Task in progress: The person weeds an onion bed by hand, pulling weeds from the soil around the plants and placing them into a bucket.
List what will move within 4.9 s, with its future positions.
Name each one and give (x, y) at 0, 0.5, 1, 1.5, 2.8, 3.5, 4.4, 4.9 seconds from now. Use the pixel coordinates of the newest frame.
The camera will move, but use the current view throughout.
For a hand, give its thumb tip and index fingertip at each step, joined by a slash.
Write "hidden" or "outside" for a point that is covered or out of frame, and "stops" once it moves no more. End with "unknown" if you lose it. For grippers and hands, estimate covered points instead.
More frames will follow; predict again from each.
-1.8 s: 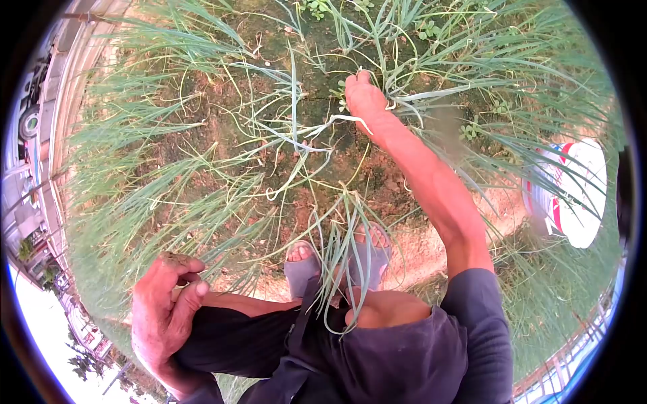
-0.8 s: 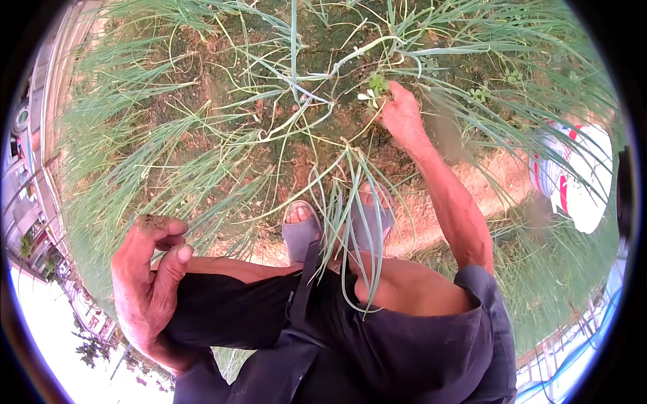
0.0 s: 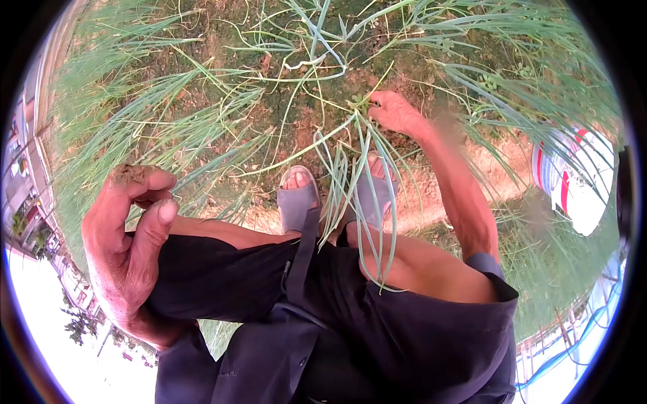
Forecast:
small green leafy weed sprig: (360, 103) (351, 99) (358, 99) (387, 66) hidden hidden hidden hidden
left hand: (174, 201)/(159, 182) (172, 207)/(156, 187) (173, 209)/(156, 187) (180, 212)/(162, 189) (223, 219)/(218, 187) (200, 200)/(201, 169) (216, 191)/(208, 168) (236, 168)/(233, 149)
right hand: (370, 111)/(362, 103) (358, 123)/(367, 113) (359, 113)/(366, 110) (377, 81)/(375, 76) (484, 224)/(484, 219) (451, 207)/(450, 205) (374, 177)/(362, 161) (483, 157)/(481, 149)

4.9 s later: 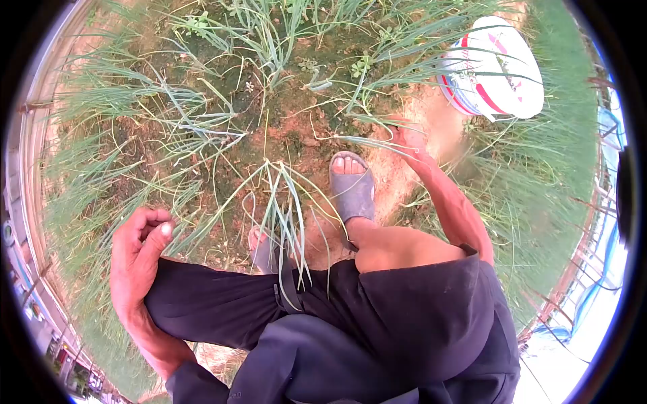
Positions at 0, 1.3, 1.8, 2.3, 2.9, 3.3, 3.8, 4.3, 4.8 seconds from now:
left hand: (168, 226)/(167, 219) (160, 243)/(158, 243) (167, 252)/(162, 252) (173, 253)/(167, 252) (168, 257)/(164, 255) (166, 250)/(162, 249) (163, 248)/(160, 249) (165, 244)/(162, 245) (166, 244)/(162, 243)
right hand: (386, 130)/(382, 125) (367, 101)/(367, 96) (358, 99)/(354, 93) (360, 84)/(360, 82) (358, 68)/(364, 73) (363, 65)/(366, 50) (362, 64)/(365, 60) (355, 80)/(362, 81) (364, 61)/(367, 61)

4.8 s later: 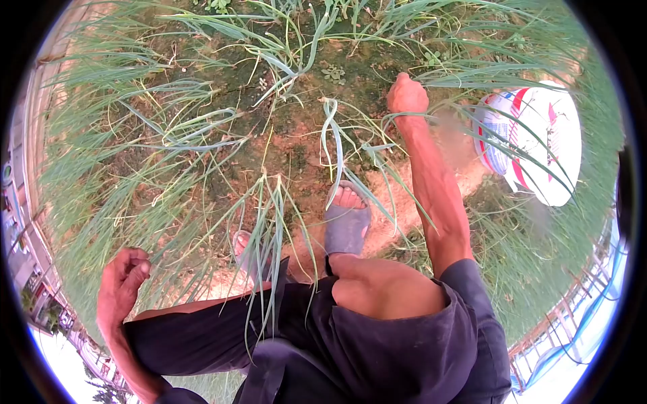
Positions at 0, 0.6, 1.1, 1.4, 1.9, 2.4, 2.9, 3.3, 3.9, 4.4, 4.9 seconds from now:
left hand: (147, 266)/(144, 260) (146, 261)/(144, 256) (146, 259)/(143, 253) (145, 258)/(141, 253) (142, 257)/(139, 252) (139, 255)/(137, 251) (135, 263)/(134, 256) (133, 263)/(132, 255) (132, 270)/(132, 262) (130, 269)/(129, 263) (129, 277)/(130, 256)
right hand: (399, 85)/(402, 85) (383, 96)/(388, 93) (352, 74)/(357, 77) (342, 75)/(344, 73) (345, 71)/(350, 66) (335, 70)/(339, 64) (309, 64)/(311, 64) (307, 57)/(309, 55) (291, 99)/(265, 94) (289, 95)/(281, 91) (563, 80)/(560, 71)

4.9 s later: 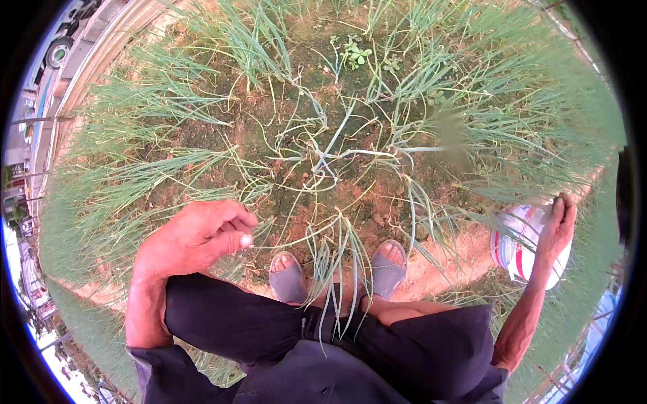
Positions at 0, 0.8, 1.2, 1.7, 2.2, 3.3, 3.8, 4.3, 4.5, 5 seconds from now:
left hand: (250, 242)/(250, 223) (302, 110)/(300, 106) (317, 93)/(314, 83) stops
right hand: (562, 199)/(562, 194) (528, 193)/(525, 181) (492, 82)/(486, 80) (442, 98)/(446, 93) (432, 102)/(433, 100) (437, 109)/(438, 108) (451, 68)/(455, 68) (455, 76)/(457, 77) (445, 65)/(446, 66) (453, 68)/(456, 70)

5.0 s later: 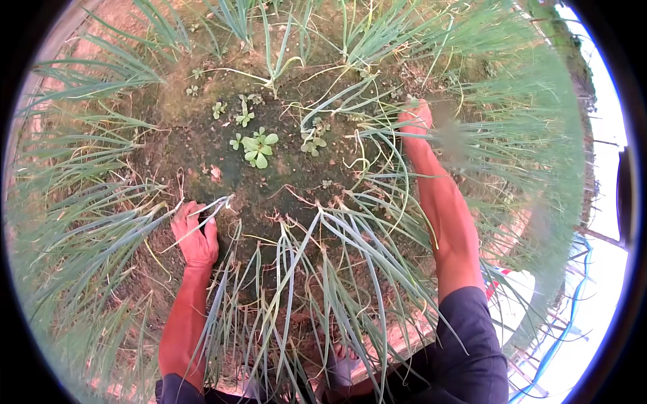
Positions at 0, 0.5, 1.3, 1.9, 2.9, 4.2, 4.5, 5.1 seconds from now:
large broad-leaved weed bunch: (259, 148) (259, 148) (259, 148) (259, 148) (259, 148) (259, 148) (259, 148) (235, 151)
right hand: (404, 105)/(408, 107) (391, 89)/(395, 88) (362, 72)/(364, 68) (364, 82)/(362, 83) (324, 130)/(327, 124) (317, 145)/(320, 144) (276, 163)/(272, 142) (258, 151)/(252, 141)

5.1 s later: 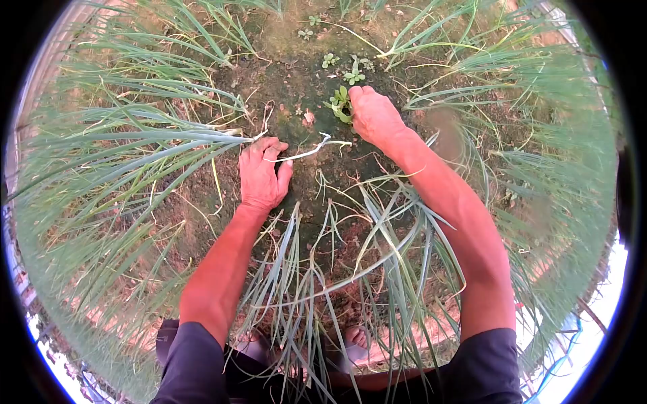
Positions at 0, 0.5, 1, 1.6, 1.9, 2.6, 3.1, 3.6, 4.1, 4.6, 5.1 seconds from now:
large broad-leaved weed bunch: (341, 103) (374, 86) (340, 111) (334, 117) (343, 107) (538, 373) hidden hidden hidden hidden hidden
small pale green weed rosette: (354, 75) (354, 75) (354, 75) (354, 75) (354, 75) (354, 75) (354, 75) (354, 75) (354, 75) (340, 75) (339, 61)
right hand: (360, 111)/(358, 100) (373, 98)/(371, 90) (360, 112)/(359, 106) (359, 114)/(354, 102) (368, 103)/(365, 94) (529, 365)/(531, 365) (434, 122)/(414, 111) (376, 71)/(375, 69) (382, 78)/(387, 76) (352, 87)/(346, 78) (347, 68)/(347, 59)

